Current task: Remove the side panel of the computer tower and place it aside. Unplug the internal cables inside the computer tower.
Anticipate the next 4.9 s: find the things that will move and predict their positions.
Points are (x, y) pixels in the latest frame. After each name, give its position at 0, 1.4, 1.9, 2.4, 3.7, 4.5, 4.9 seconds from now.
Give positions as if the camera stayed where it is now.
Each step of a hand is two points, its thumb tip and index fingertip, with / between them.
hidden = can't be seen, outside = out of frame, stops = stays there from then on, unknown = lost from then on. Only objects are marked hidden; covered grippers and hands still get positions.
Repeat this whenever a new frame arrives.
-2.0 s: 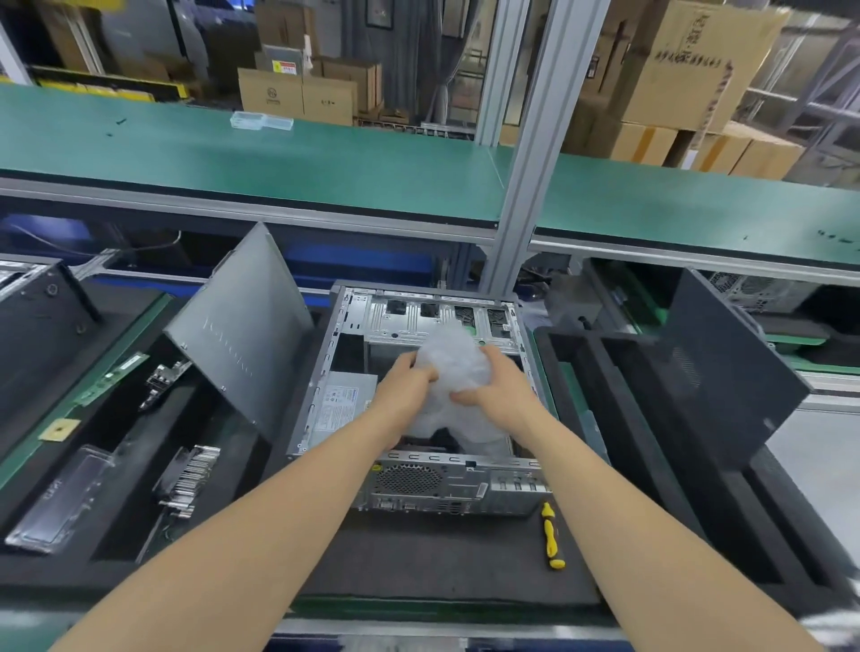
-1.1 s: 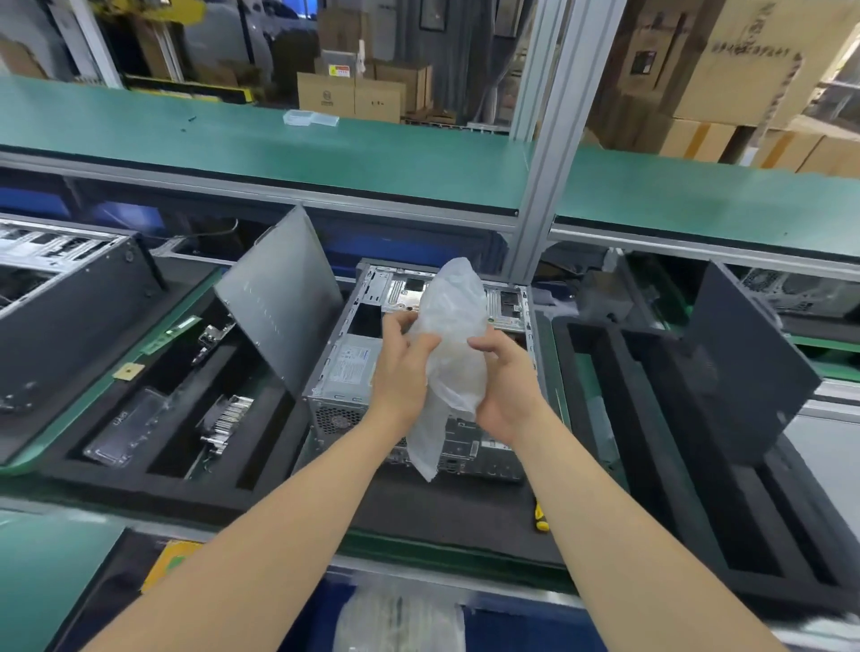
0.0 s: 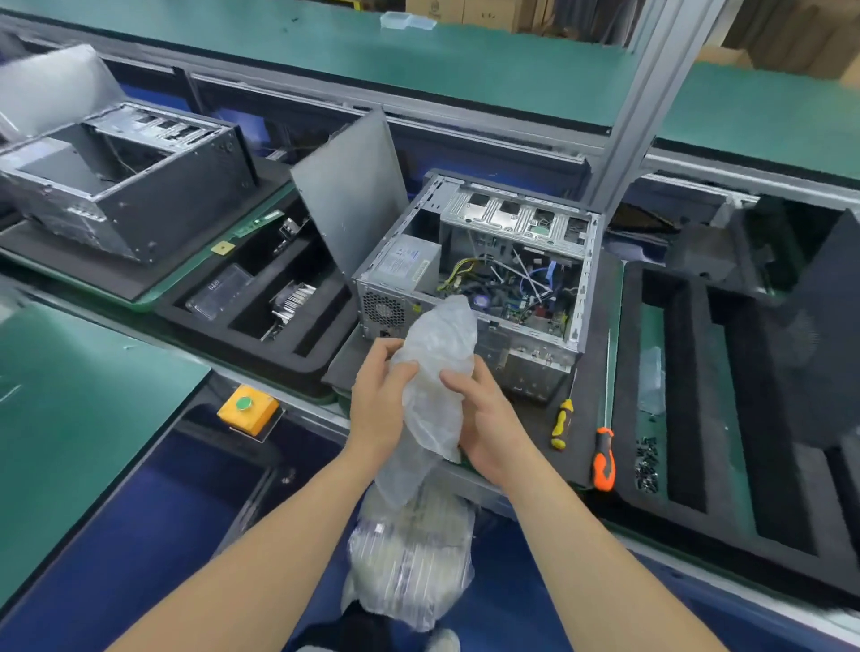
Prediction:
translucent white plastic bag: (430, 386) outside outside outside hidden hidden hidden
bundle of blue and black cables: (527, 285) (527, 285) (527, 285) (527, 285) (527, 285) (527, 285) (539, 269)
left hand: (412, 365)/(415, 358) outside outside outside (366, 406)/(381, 403) (491, 256)/(508, 258) (512, 281)/(528, 281)
right hand: (439, 375)/(439, 358) outside outside outside (399, 398)/(403, 381) (581, 262)/(570, 256) (539, 265)/(564, 278)

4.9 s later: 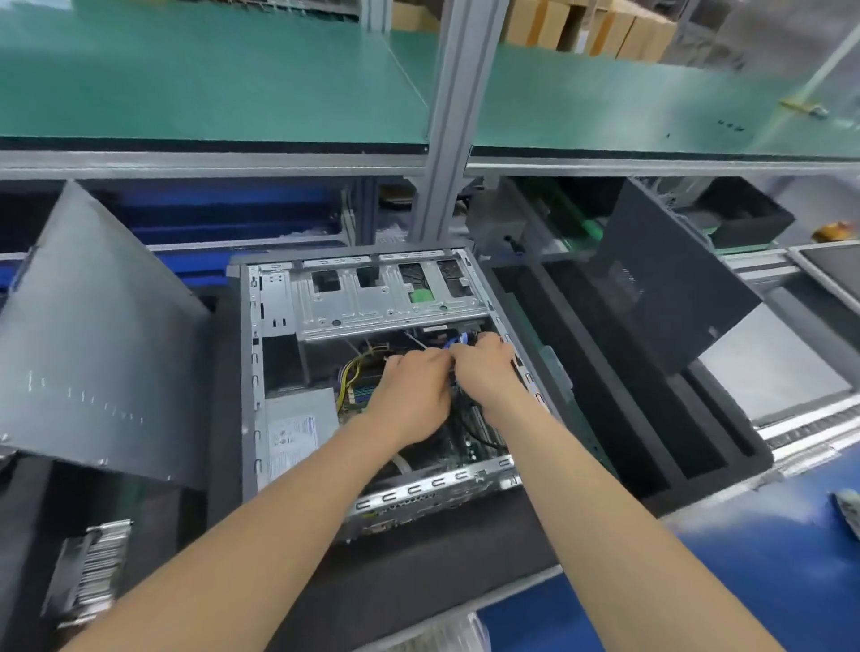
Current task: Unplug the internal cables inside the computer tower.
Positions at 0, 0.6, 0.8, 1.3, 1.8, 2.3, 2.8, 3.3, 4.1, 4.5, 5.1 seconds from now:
bundle of blue and black cables: (454, 345) (456, 349) (455, 348) (460, 348) (448, 359) (452, 355) (448, 365) (444, 378) (447, 372) stops
left hand: (441, 381)/(453, 369) (456, 393)/(468, 374) (456, 392)/(466, 376) (454, 389)/(467, 366) (452, 390)/(461, 364) (454, 391)/(465, 382) (449, 402)/(456, 364) (457, 409)/(436, 400) (433, 415)/(454, 362) (444, 410)/(449, 367) (439, 386)/(441, 371)
right hand: (456, 345)/(478, 341) (475, 325)/(459, 335) (473, 328)/(459, 336) (479, 339)/(460, 343) (457, 323)/(446, 344) (469, 335)/(459, 350) (440, 380)/(456, 347) (463, 413)/(447, 376) (466, 421)/(439, 368) (477, 392)/(492, 354) (480, 364)/(468, 365)

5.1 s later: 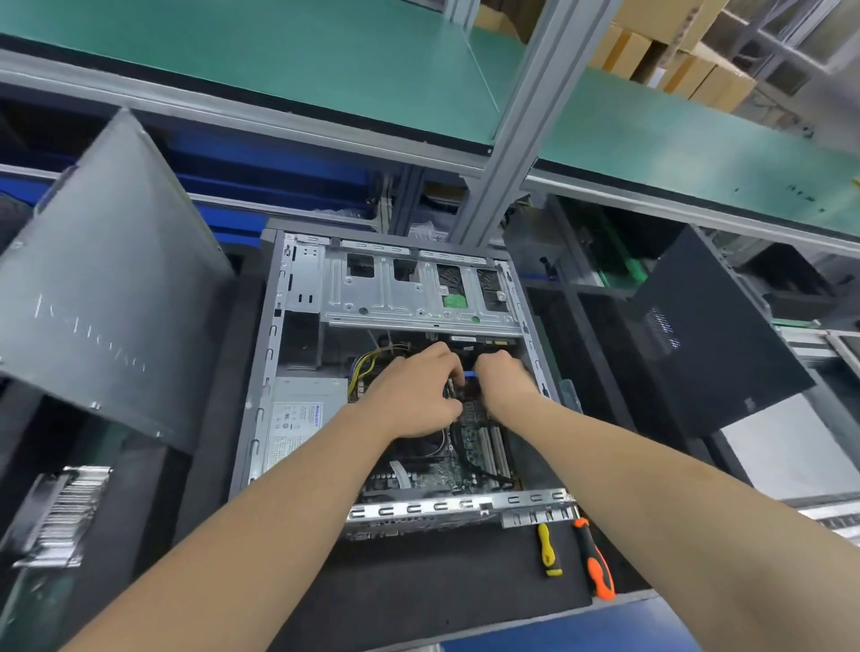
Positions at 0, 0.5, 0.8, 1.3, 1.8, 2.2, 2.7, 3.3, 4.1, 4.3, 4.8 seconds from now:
bundle of blue and black cables: (468, 386) (466, 387) (465, 381) (468, 376) (472, 377) (473, 385) (473, 385) (479, 390) (466, 372) (459, 373) (450, 375)
left hand: (456, 402)/(461, 387) (456, 403)/(464, 389) (456, 401)/(463, 388) (453, 396)/(465, 380) (456, 412)/(469, 408) (455, 432)/(470, 427) (457, 440)/(454, 451) (460, 439)/(465, 413) (458, 433)/(459, 381) (457, 433)/(456, 387) (456, 436)/(455, 403)
right hand: (499, 386)/(487, 384) (501, 388)/(485, 388) (500, 389)/(484, 385) (484, 390)/(487, 377) (511, 453)/(504, 447) (503, 456)/(501, 452) (507, 452)/(504, 449) (516, 441)/(505, 429) (494, 390)/(484, 376) (491, 391)/(481, 386) (492, 383)/(480, 379)

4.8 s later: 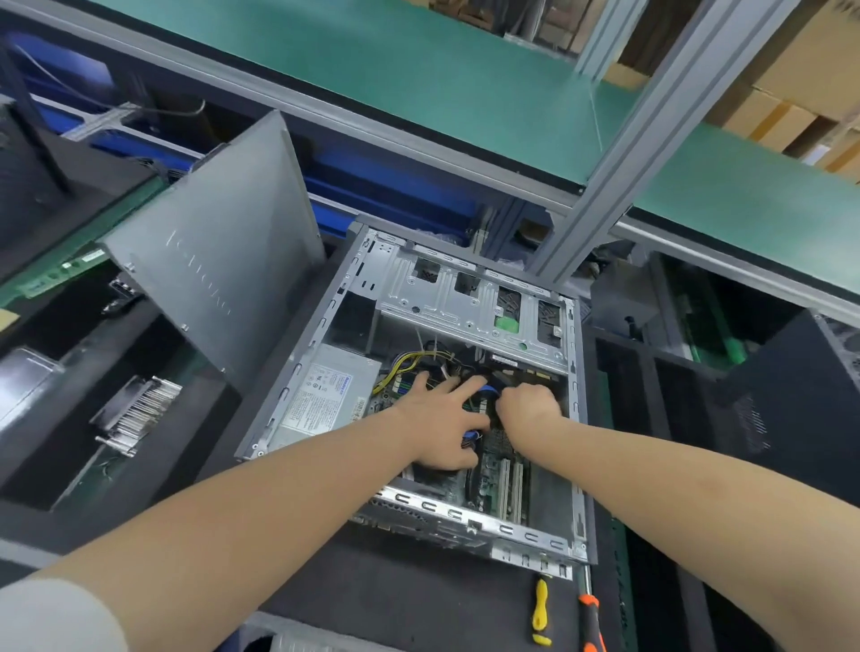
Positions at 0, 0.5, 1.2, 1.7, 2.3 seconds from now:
right hand: (527, 418)/(517, 411) (521, 472)/(517, 453) (530, 425)/(520, 409) (529, 413)/(521, 403) (524, 408)/(518, 404)

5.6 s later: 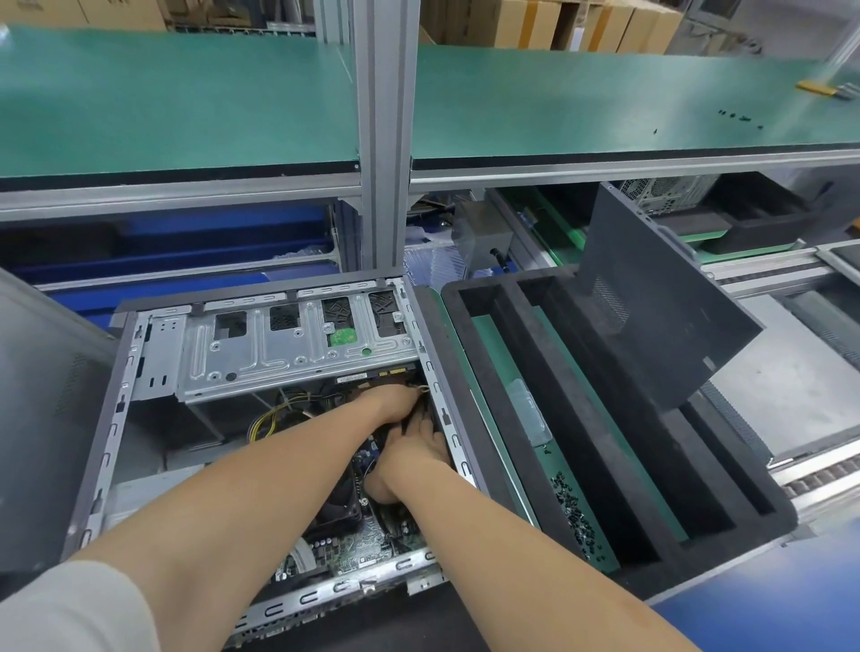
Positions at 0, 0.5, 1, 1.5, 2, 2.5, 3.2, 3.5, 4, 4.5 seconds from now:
bundle of blue and black cables: (376, 441) (372, 444) (373, 418) (368, 443) (357, 430) (345, 433) (355, 423) (362, 431) (359, 421) (355, 432)
left hand: (417, 386)/(411, 402) (416, 384)/(401, 399) (380, 426)/(351, 399) (339, 475)/(347, 442) (367, 472)/(350, 421) (362, 487)/(313, 426) (366, 480)/(340, 395) (367, 464)/(345, 438) (341, 421)/(326, 410) (324, 414)/(323, 427)

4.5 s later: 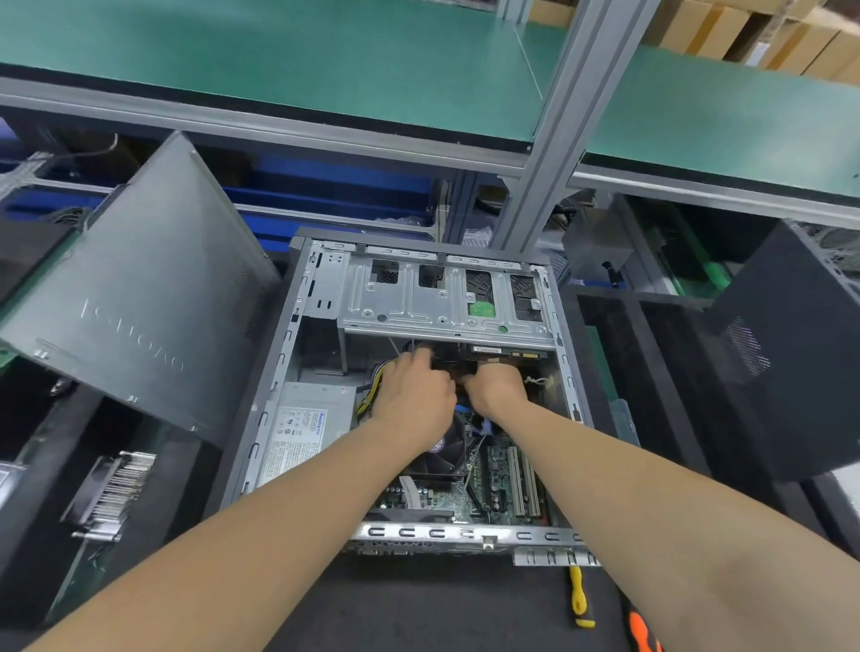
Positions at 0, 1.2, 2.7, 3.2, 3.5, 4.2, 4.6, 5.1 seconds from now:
bundle of blue and black cables: (464, 402) (461, 399) (446, 394) (447, 389) stops
left hand: (449, 377)/(441, 388) (464, 407)/(445, 379) (456, 403)/(423, 373) (456, 389)/(406, 380) stops
right hand: (472, 375)/(471, 381) (467, 372)/(467, 375) (454, 378)/(467, 388) (471, 382)/(442, 373) (470, 383)/(432, 372) (443, 374)/(450, 376) (450, 376)/(450, 369) (453, 374)/(459, 378)

